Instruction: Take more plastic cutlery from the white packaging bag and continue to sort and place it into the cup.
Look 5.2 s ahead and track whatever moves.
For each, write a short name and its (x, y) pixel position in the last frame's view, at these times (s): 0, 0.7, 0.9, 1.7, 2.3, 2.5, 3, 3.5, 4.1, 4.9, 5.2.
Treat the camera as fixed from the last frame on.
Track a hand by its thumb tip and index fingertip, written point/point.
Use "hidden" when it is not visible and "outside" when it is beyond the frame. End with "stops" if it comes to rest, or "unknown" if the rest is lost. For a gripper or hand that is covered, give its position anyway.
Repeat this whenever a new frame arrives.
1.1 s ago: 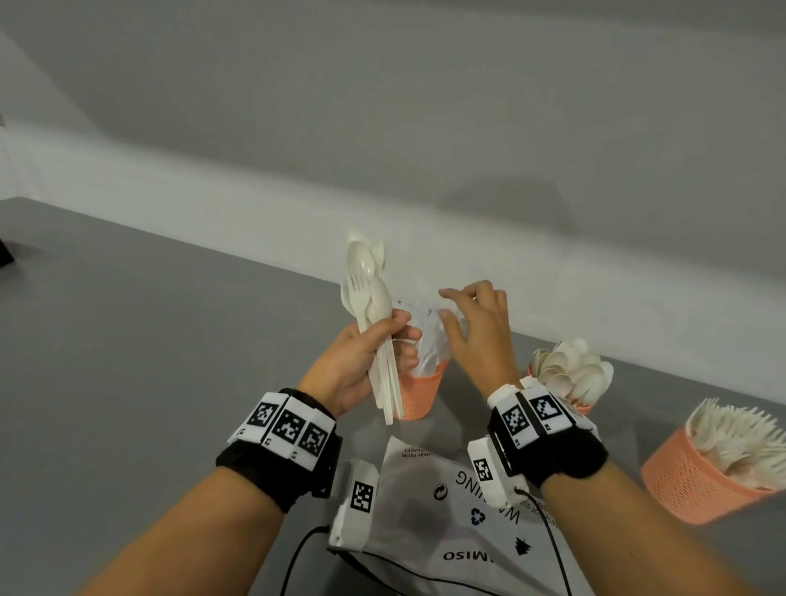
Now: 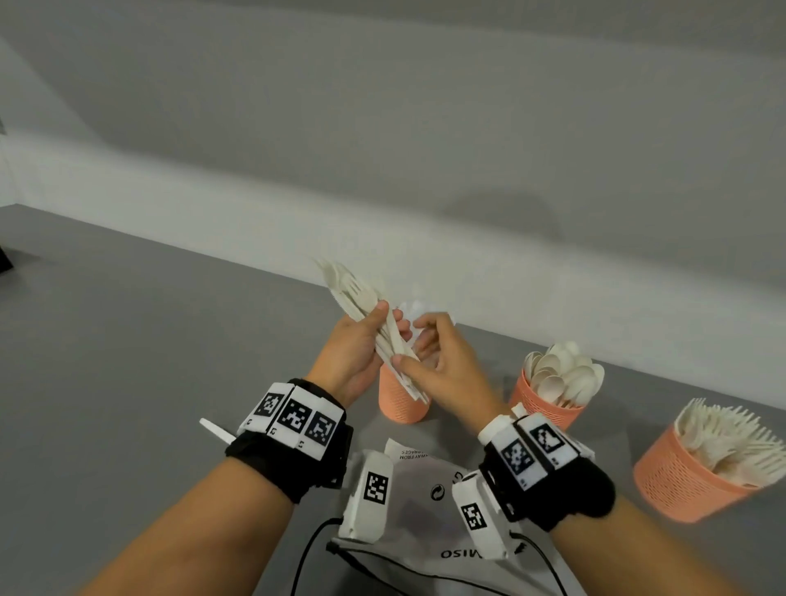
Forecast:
bunch of white plastic cutlery: (375, 326) (365, 311) (362, 307) (363, 335) (292, 330) (249, 331) (229, 360) (302, 357) (511, 421) (604, 468) (618, 476)
translucent white plastic knife: hidden hidden (385, 357) (417, 345) (418, 342) hidden hidden hidden hidden hidden hidden
white plastic spoon: (219, 431) (219, 431) (219, 431) (219, 431) (219, 431) (219, 431) (218, 459) (312, 357) (725, 459) outside outside
left hand: (386, 302)/(401, 309) (394, 309)/(399, 306) (396, 297)/(386, 306) (389, 299)/(385, 319) (317, 311)/(322, 313) (274, 308)/(275, 310) (254, 346)/(265, 346) (343, 346)/(331, 355) (534, 444)/(553, 427) (626, 476)/(658, 484) (662, 488)/(672, 488)
right hand: (396, 355)/(409, 331) (388, 378)/(396, 356) (388, 356)/(391, 366) (416, 339)/(417, 337) (440, 360)/(425, 351) (409, 302)/(397, 283) (265, 469)/(279, 460) (383, 280)/(380, 279) (537, 340)/(534, 344) (601, 425)/(640, 450) (609, 424)/(625, 447)

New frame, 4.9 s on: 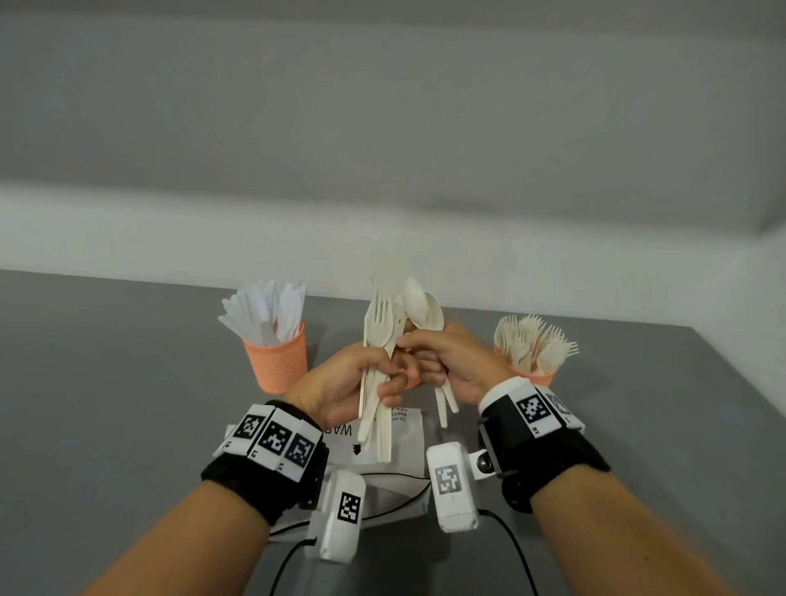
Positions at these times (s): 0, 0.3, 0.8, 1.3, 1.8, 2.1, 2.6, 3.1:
bunch of white plastic cutlery: (379, 369) (387, 371) (391, 361) (376, 328) (412, 279) (506, 272) (529, 320) (493, 284)
white plastic spoon: (436, 350) (455, 349) (445, 333) (391, 333) (464, 330) (564, 338) (644, 365) (637, 360)
left hand: (400, 372)/(416, 370) (417, 372)/(428, 371) (408, 367)/(429, 349) (389, 335)/(402, 349) (427, 276)/(432, 279) (521, 282)/(529, 279) (543, 324)/(545, 315) (512, 272)/(514, 295)
right hand: (397, 341)/(416, 351) (394, 337)/(402, 351) (406, 323)/(402, 332) (390, 314)/(379, 327) (479, 310)/(476, 305) (573, 318)/(571, 313) (636, 344)/(630, 341) (577, 335)/(588, 344)

